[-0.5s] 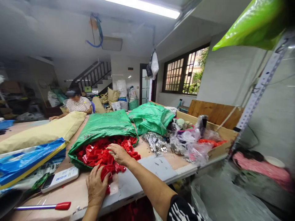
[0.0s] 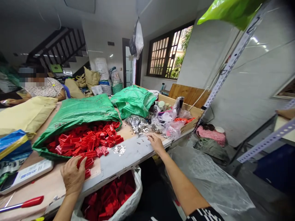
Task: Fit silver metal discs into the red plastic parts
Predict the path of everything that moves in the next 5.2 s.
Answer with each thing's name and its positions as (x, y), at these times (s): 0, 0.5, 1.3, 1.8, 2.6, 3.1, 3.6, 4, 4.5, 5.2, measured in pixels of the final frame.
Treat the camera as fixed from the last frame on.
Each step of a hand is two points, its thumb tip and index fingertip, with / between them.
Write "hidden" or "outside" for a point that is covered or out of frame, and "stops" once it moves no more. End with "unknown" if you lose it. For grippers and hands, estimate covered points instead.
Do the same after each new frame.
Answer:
red plastic part: (83, 162) (86, 166) (99, 180) (102, 178) (102, 181) (102, 182) (104, 182) (106, 183) (107, 182) (102, 176)
small pointed tool with yellow handle: hidden hidden (140, 142) (137, 141) (113, 172) (112, 169) (116, 169) (120, 165) (120, 166) (116, 164)
left hand: (85, 158)/(83, 158) (90, 166)/(88, 164) (103, 180)/(99, 172) (104, 182)/(98, 172) (105, 183)/(101, 174) (104, 185)/(101, 176) (106, 186)/(102, 177) (106, 187)/(104, 177) (108, 185)/(105, 176) (105, 178)/(104, 170)
right hand: (148, 137)/(145, 137) (140, 144)/(140, 142) (140, 141)/(141, 143) (136, 143)/(135, 143) (110, 175)/(107, 177) (111, 173)/(107, 174) (109, 179)/(112, 174) (110, 177)/(113, 174) (110, 178)/(113, 174) (110, 170)/(112, 166)

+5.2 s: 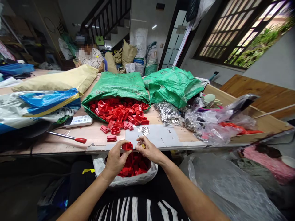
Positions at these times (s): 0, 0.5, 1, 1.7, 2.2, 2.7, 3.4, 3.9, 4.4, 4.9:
red plastic part: (127, 147) (129, 142) (128, 143) (128, 142) (129, 142) (129, 142) (127, 145) (127, 149) (129, 152) (131, 154)
small pointed tool with yellow handle: (141, 142) (137, 146) hidden hidden (133, 147) (134, 146) (136, 146) (138, 147) (137, 149) (139, 153)
left hand: (129, 149)/(130, 143) (127, 145)/(134, 136) (128, 146)/(131, 136) (127, 146)/(131, 136) (128, 146)/(132, 136) (128, 146)/(132, 136) (129, 149)/(128, 141) (131, 152)/(127, 142) (127, 149)/(127, 147) (130, 151)/(126, 156)
right hand: (135, 146)/(136, 142) (136, 149)/(133, 145) (133, 148)/(130, 145) (133, 146)/(130, 144) (135, 148)/(133, 145) (135, 147)/(133, 147) (139, 148)/(135, 146) (138, 153)/(134, 145) (131, 156)/(129, 149) (132, 158)/(131, 151)

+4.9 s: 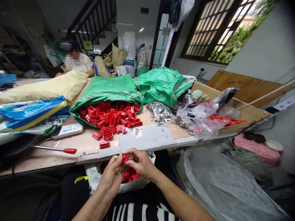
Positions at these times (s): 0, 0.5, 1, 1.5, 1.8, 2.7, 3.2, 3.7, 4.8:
red plastic part: (124, 159) (119, 158) (117, 155) (118, 152) (118, 152) (120, 146) (120, 146) (121, 146) (121, 153)
small pointed tool with yellow handle: (132, 157) (142, 136) (139, 133) (127, 148) (127, 155) (129, 149) (128, 149) (126, 149) hidden
left hand: (123, 155)/(119, 161) (122, 156)/(117, 150) (119, 154)/(115, 146) (117, 150)/(115, 140) (118, 151)/(117, 141) (123, 150)/(123, 140) (124, 150)/(124, 141) (123, 150)/(124, 141) (119, 149)/(121, 147)
right hand: (126, 163)/(124, 156) (141, 137)/(140, 136) (139, 134)/(139, 134) (127, 152)/(125, 152) (126, 157)/(122, 158) (131, 149)/(127, 149) (130, 149)/(126, 149) (128, 150)/(127, 150) (127, 156)/(121, 147)

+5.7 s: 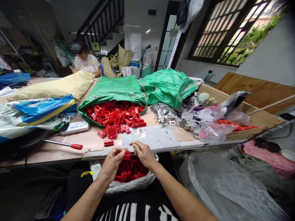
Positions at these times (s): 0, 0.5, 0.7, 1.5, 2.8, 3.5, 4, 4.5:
red plastic part: (127, 129) (127, 128) (127, 128) (119, 156) (128, 155) (127, 154) (125, 156) (126, 158)
small pointed tool with yellow handle: hidden hidden hidden (149, 138) hidden (138, 150) (134, 150) (133, 153)
left hand: (125, 151)/(123, 151) (124, 151)/(122, 151) (123, 150)/(122, 151) (124, 151)/(120, 145) (132, 159)/(128, 153) (131, 158)/(127, 148) (124, 150)/(128, 153) (126, 153)/(128, 155)
right hand: (133, 144)/(129, 146) (128, 135)/(126, 130) (129, 132)/(128, 129) (148, 139)/(147, 140) (168, 132)/(168, 132) (136, 152)/(135, 153) (134, 152)/(129, 150) (133, 156)/(128, 154)

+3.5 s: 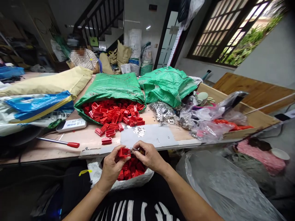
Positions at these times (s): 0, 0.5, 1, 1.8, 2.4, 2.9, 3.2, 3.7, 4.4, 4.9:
red plastic part: (125, 153) (123, 155) (124, 157) (126, 160) (128, 155) (129, 157) (128, 157) (125, 150) (121, 148) (122, 148)
small pointed tool with yellow handle: (136, 149) (132, 148) (131, 152) (136, 150) (138, 148) (137, 149) (137, 150) (140, 133) (137, 133) (131, 149)
left hand: (129, 157)/(125, 147) (122, 149)/(126, 152) (124, 152)/(126, 154) (126, 153)/(129, 146) (131, 158)/(131, 149) (131, 160)/(132, 153) (129, 160)/(129, 152) (126, 153)/(126, 146) (123, 149)/(122, 139) (123, 147)/(122, 138)
right hand: (134, 151)/(134, 152) (132, 151)/(127, 149) (131, 154)/(126, 153) (130, 156)/(133, 153) (131, 152)/(136, 151) (134, 156)/(134, 150) (135, 158)/(134, 151) (140, 136)/(140, 135) (136, 137)/(135, 137) (133, 152)/(128, 149)

